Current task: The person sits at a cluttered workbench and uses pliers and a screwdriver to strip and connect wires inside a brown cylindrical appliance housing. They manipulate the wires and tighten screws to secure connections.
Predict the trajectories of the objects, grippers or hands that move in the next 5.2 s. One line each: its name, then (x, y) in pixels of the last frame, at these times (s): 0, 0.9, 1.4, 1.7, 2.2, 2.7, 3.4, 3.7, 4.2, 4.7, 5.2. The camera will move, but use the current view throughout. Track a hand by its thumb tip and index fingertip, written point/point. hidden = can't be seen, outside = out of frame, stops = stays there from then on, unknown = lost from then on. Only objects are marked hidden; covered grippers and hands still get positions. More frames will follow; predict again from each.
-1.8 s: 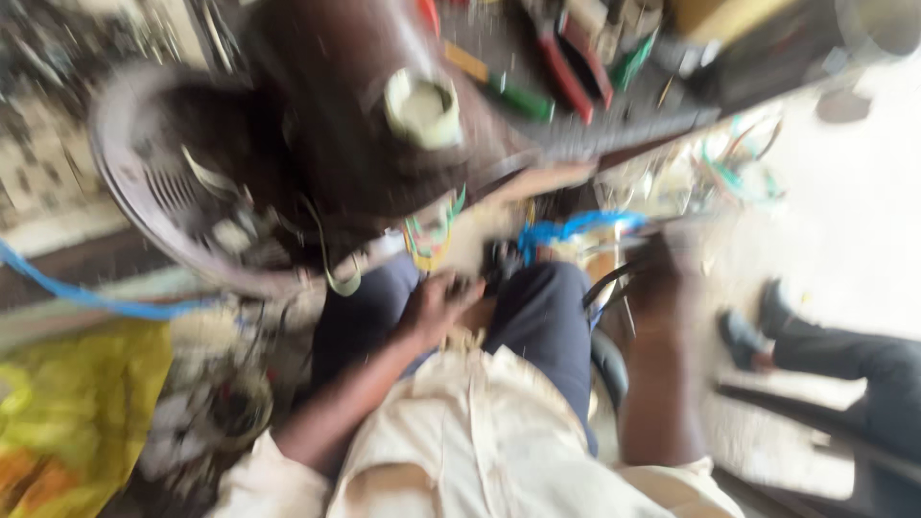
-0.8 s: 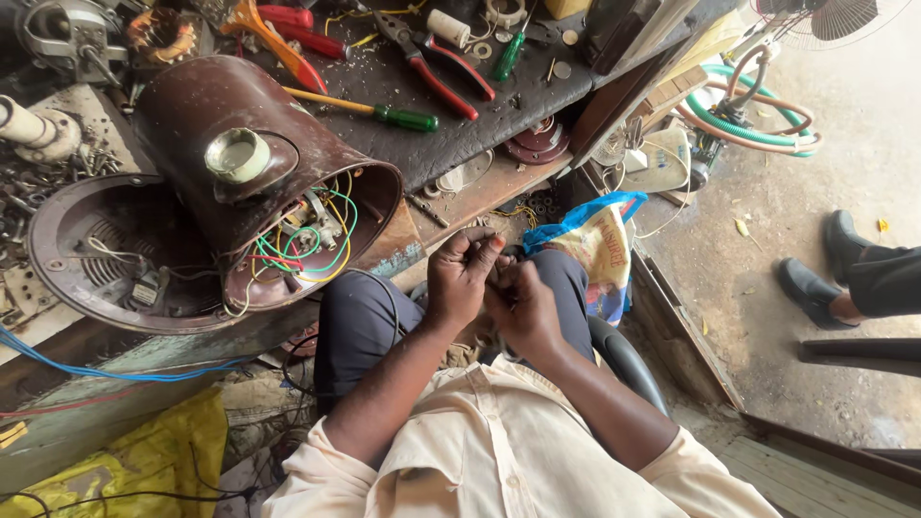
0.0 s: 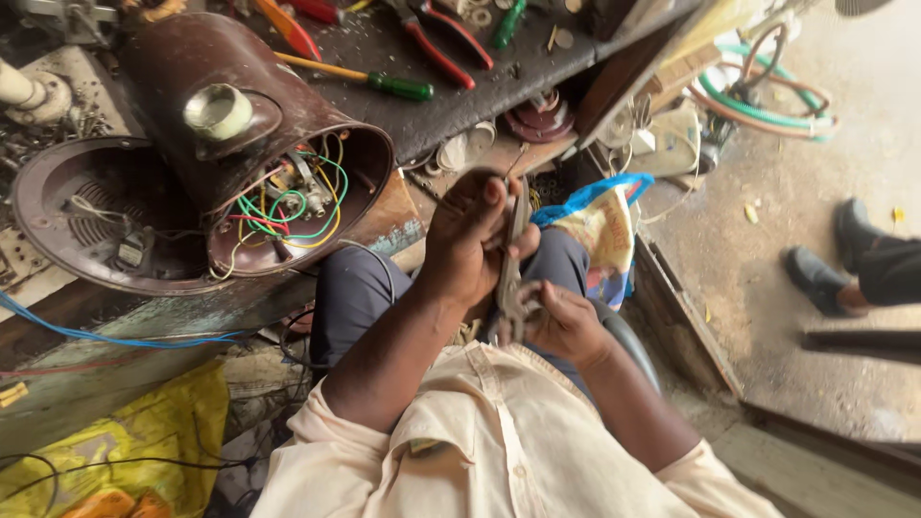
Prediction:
metal scissors: (511, 273) (535, 291) (519, 284) (516, 284) (517, 282) (533, 252) (369, 51) (362, 60) hidden hidden hidden
grey power cord: (386, 269) (356, 263) (364, 272) (365, 269) (365, 269) (357, 263) (341, 273) (335, 270) (345, 268) (351, 265) (370, 261)
left hand: (490, 186)/(508, 191) (478, 253)/(473, 247) (485, 272)/(481, 261) (486, 273)/(480, 263) (484, 273)/(477, 263) (472, 279)/(465, 271) (406, 301)/(419, 295) (402, 293)/(416, 290) (423, 301)/(437, 293) (418, 302)/(431, 290) (412, 296)/(421, 282)
right hand: (550, 290)/(518, 299) (561, 364)/(538, 323) (535, 348)/(519, 311) (532, 348)/(519, 312) (532, 347)/(527, 315) (536, 308)/(538, 293) (409, 73)/(410, 40) (437, 270)/(427, 250) (440, 299)/(434, 287) (429, 295)/(428, 288) (343, 167)/(345, 165)

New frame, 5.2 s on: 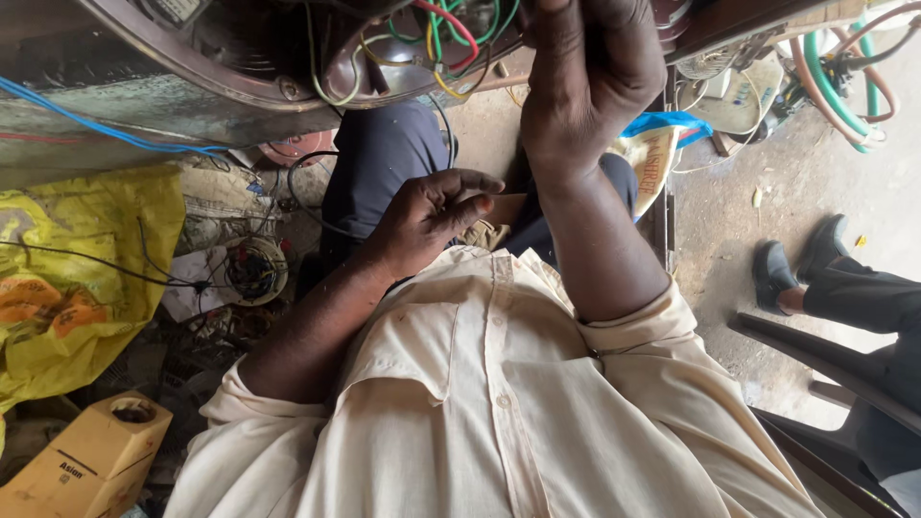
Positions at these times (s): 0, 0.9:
left hand: (487, 205)/(496, 191) (522, 218)/(529, 214)
right hand: outside (531, 221)/(544, 202)

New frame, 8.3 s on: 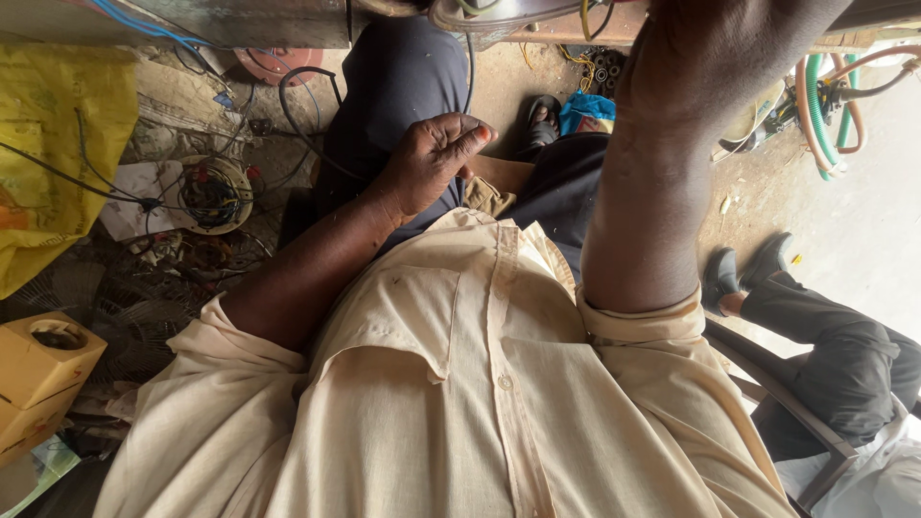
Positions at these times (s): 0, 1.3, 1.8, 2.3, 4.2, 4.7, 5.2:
grey power cord: (471, 72) (477, 77) (521, 81) (514, 72) hidden hidden hidden
left hand: (483, 132)/(492, 138) (489, 136)/(498, 140) (519, 129)/(522, 140) (513, 128)/(519, 138) unknown

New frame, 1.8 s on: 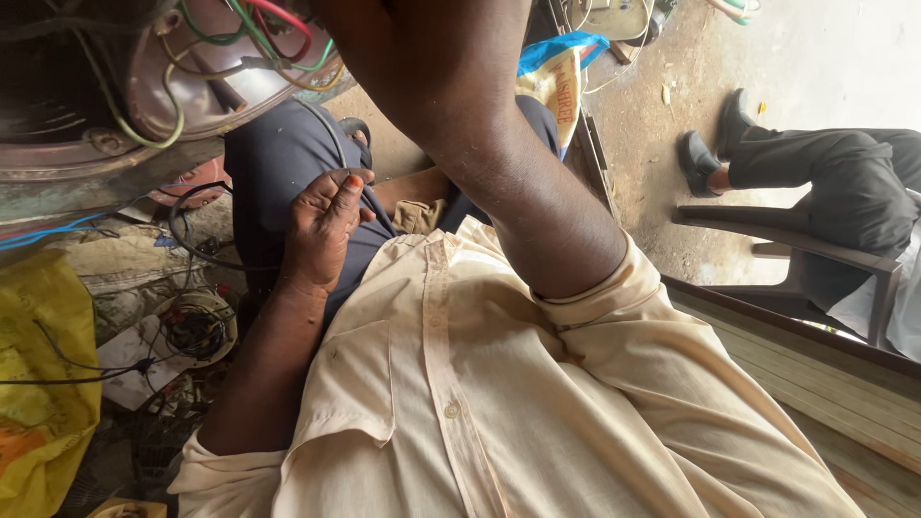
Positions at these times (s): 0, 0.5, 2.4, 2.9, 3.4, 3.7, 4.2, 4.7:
grey power cord: (334, 137) (326, 132) hidden hidden hidden hidden (293, 154) (312, 169)

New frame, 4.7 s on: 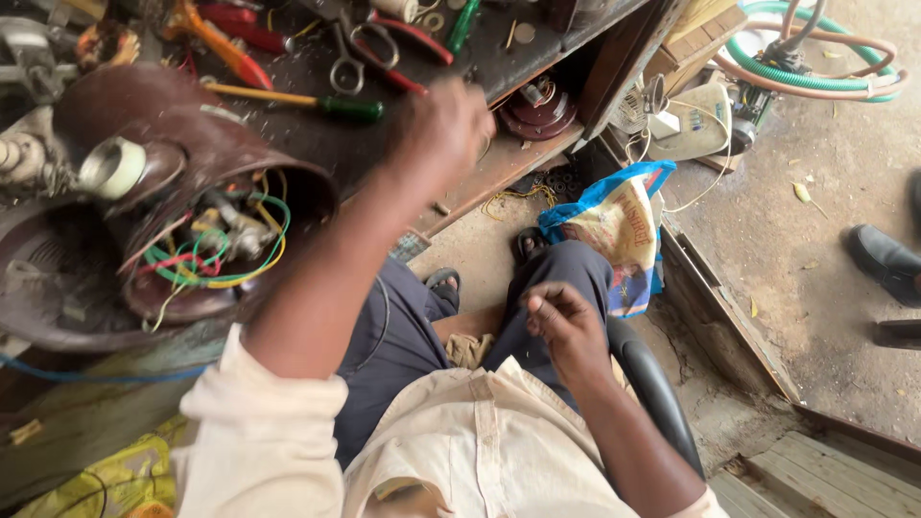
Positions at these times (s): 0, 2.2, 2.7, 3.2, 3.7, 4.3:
brown cylindrical appliance housing: (187, 180) (155, 241) (196, 213) (240, 193) (224, 179) (252, 165)
round brown vented base cover: (65, 273) (65, 273) (65, 273) outside (77, 359) (146, 315)
grey power cord: (386, 309) (349, 312) (374, 360) (388, 319) stops
left hand: (491, 125)/(474, 123) (139, 203)/(99, 187) (175, 197)/(156, 174) (104, 224)/(111, 199) (73, 279)/(149, 223) (193, 247)/(161, 213)
right hand: (533, 306)/(531, 302) (428, 285)/(427, 262) (322, 272)/(316, 276) (354, 215)/(355, 212) (273, 144)/(263, 117) (391, 195)/(384, 197)

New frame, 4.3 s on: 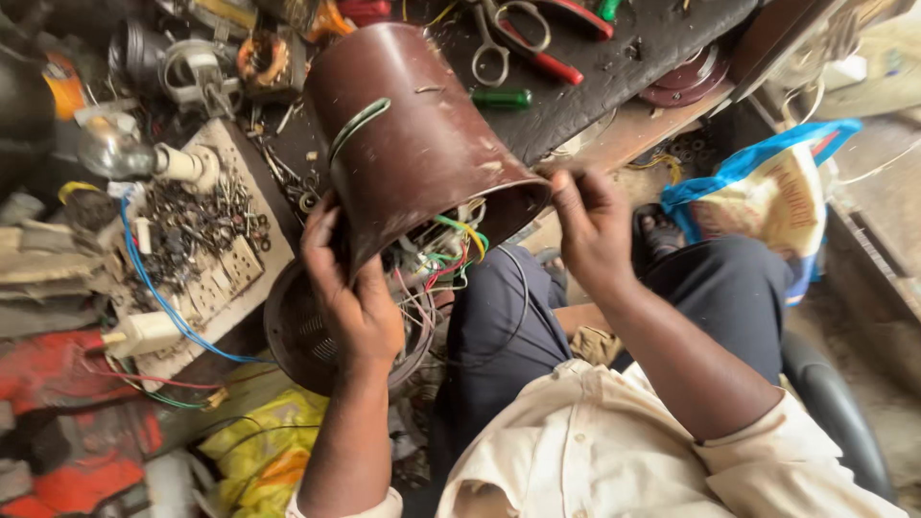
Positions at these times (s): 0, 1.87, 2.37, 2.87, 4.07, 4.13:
brown cylindrical appliance housing: (410, 151) (399, 131) (414, 144) (382, 155) (384, 179) (385, 178)
round brown vented base cover: (334, 324) (393, 293) (393, 293) (393, 293) hidden hidden
small green screwdriver: (610, 7) (629, 12) hidden hidden (529, 240) (526, 238)
left hand: (364, 247)/(332, 209) (345, 217)/(329, 180) (411, 270)/(365, 250) (458, 237)/(423, 202) (448, 274)/(437, 248) (450, 275)/(438, 250)
right hand: (552, 181)/(541, 181) (621, 28)/outside unknown

